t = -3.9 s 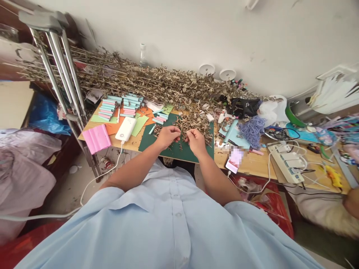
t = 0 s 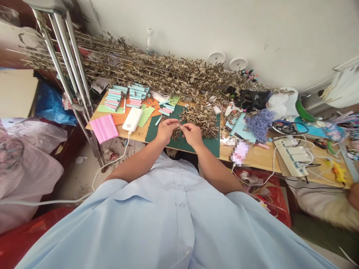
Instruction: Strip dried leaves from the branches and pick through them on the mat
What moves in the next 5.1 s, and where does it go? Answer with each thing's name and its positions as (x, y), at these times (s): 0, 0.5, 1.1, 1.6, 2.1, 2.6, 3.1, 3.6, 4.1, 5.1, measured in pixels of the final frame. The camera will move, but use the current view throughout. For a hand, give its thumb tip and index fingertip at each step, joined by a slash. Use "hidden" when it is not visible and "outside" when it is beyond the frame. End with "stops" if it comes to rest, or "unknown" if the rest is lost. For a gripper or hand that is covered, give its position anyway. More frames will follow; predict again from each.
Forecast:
dried leafy sprig: hidden hidden hidden hidden hidden hidden (208, 111) (201, 115) (201, 122) hidden
left hand: (180, 124)/(178, 121) (181, 125)/(177, 121) (175, 121)/(173, 118) (171, 129)/(174, 127) (177, 133)/(180, 133) (180, 133)/(182, 134) (187, 127)/(189, 127) (201, 118)/(201, 114) (195, 125)/(192, 123) (178, 130)/(181, 132)
right hand: (180, 127)/(181, 129) (180, 127)/(180, 129) (179, 133)/(179, 135) (182, 157)/(176, 158) (205, 117)/(204, 114) (201, 119)/(199, 118) (210, 111)/(208, 111) (203, 115)/(201, 115) (206, 115)/(204, 119) (195, 125)/(194, 125)

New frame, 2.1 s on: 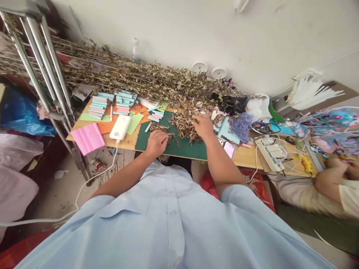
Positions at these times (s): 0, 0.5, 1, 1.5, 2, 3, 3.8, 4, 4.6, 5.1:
dried leafy sprig: hidden hidden (196, 117) (189, 121) (190, 128) hidden hidden hidden hidden hidden
dried leafy sprig: hidden hidden hidden hidden hidden hidden hidden (190, 122) (185, 125) (181, 134)
left hand: (168, 140)/(171, 139) (170, 139)/(173, 140) (177, 133)/(179, 133) (190, 124)/(189, 120) (184, 131)/(182, 129) (169, 136)/(171, 137) (177, 136)/(179, 136) (176, 135)/(178, 134) (187, 128)/(186, 130) (174, 130)/(174, 132)
right hand: (194, 122)/(192, 119) (190, 124)/(188, 124) (197, 116)/(196, 116) (191, 121)/(189, 120) (194, 121)/(193, 125) (185, 130)/(184, 131) (181, 129)/(181, 129) (191, 123)/(190, 123) (187, 122)/(186, 124) (182, 137)/(183, 136)

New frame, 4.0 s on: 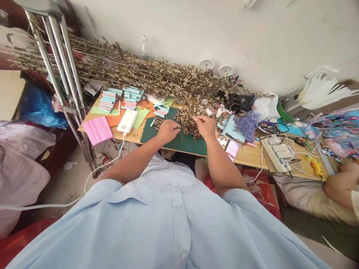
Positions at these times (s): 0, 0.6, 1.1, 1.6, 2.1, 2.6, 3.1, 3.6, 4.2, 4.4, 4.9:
dried leafy sprig: (194, 118) (189, 119) (185, 129) hidden hidden hidden hidden hidden hidden hidden hidden
dried leafy sprig: hidden hidden hidden hidden (199, 116) (194, 118) (189, 126) (197, 126) hidden hidden hidden
left hand: (180, 130)/(182, 129) (191, 123)/(190, 125) (178, 125)/(179, 127) (172, 125)/(173, 127) (177, 125)/(178, 126) (191, 121)/(192, 120) (187, 128)/(188, 131) (177, 125)/(178, 127) (169, 125)/(172, 126) (170, 127)/(171, 127) (174, 127)/(175, 128)
right hand: (195, 118)/(194, 119) (191, 116)/(190, 119) (186, 131)/(187, 131) (192, 126)/(190, 125) (202, 116)/(201, 116) (198, 115)/(197, 117) (191, 122)/(188, 125) (201, 123)/(198, 126) (181, 149)/(180, 148) (194, 131)/(192, 132) (200, 120)/(201, 117)

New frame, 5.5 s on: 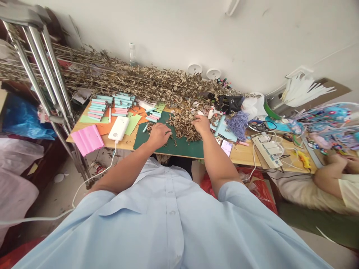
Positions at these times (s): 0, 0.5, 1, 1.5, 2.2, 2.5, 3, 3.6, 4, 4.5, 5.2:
dried leafy sprig: hidden (193, 116) (177, 129) (176, 132) hidden hidden hidden hidden hidden hidden hidden
dried leafy sprig: hidden hidden hidden hidden hidden hidden hidden (183, 128) (178, 132) (176, 134) hidden
left hand: (170, 133)/(171, 133) (174, 129)/(176, 126) (176, 132)/(176, 135) (174, 134)/(175, 137) (163, 128)/(165, 128) (162, 128)/(165, 129) (167, 132)/(168, 132) (181, 131)/(182, 131) (178, 134)/(177, 133) (177, 137)/(175, 135) (165, 130)/(166, 129)
right hand: (191, 122)/(195, 117) (195, 116)/(195, 116) (178, 129)/(178, 129) (176, 131)/(179, 128) (171, 151)/(169, 149) (170, 160)/(167, 161) (188, 126)/(186, 124) (184, 128)/(184, 125) (180, 131)/(181, 130) (177, 134)/(181, 132) (177, 152)/(175, 152)

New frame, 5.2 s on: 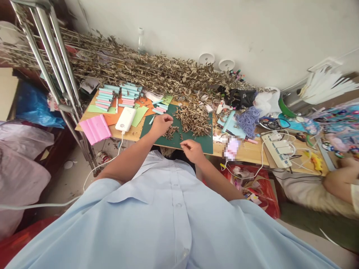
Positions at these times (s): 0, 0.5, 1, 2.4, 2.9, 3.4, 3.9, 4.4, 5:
dried leafy sprig: hidden hidden (196, 109) (185, 118) (185, 124) (200, 124) hidden hidden hidden
left hand: (171, 122)/(172, 122) (170, 124)/(172, 126) (172, 125)/(174, 127) (184, 123)/(185, 115) (183, 125)/(183, 128) (178, 125)/(178, 129) (169, 121)/(171, 122) (171, 125)/(172, 125) (184, 116)/(185, 112)
right hand: (183, 145)/(180, 145) (185, 135)/(183, 136) (198, 110)/(196, 109) (187, 119)/(186, 117) (187, 122)/(186, 126) (201, 122)/(197, 125) (178, 152)/(175, 152) (188, 118)/(185, 117) (200, 109)/(198, 109)

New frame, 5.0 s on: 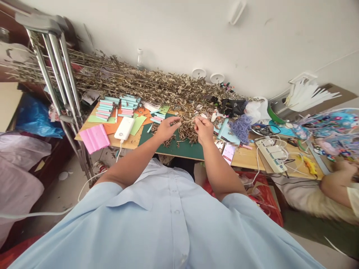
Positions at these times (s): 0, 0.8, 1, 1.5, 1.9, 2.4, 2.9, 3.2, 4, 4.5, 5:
dried leafy sprig: (190, 120) (184, 128) (179, 127) (177, 126) (181, 133) (182, 133) (172, 129) (174, 134) (174, 134) (175, 140) (176, 139)
left hand: (180, 124)/(181, 121) (179, 128)/(177, 128) (179, 126)/(176, 126) (177, 126)/(174, 127) (178, 128)/(179, 132) (180, 133)/(177, 137) (172, 126)/(172, 128) (172, 126)/(172, 126) (174, 128)/(173, 130) (177, 139)/(176, 141) (176, 141)/(176, 142)
right hand: (195, 118)/(193, 118) (192, 126)/(191, 131) (184, 137)/(183, 140) (176, 151)/(177, 151) (184, 134)/(184, 135) (188, 128)/(189, 132) (174, 157)/(175, 157) (172, 141)/(172, 140) (177, 137)/(175, 139) (177, 139)/(176, 140) (178, 139)/(178, 141)

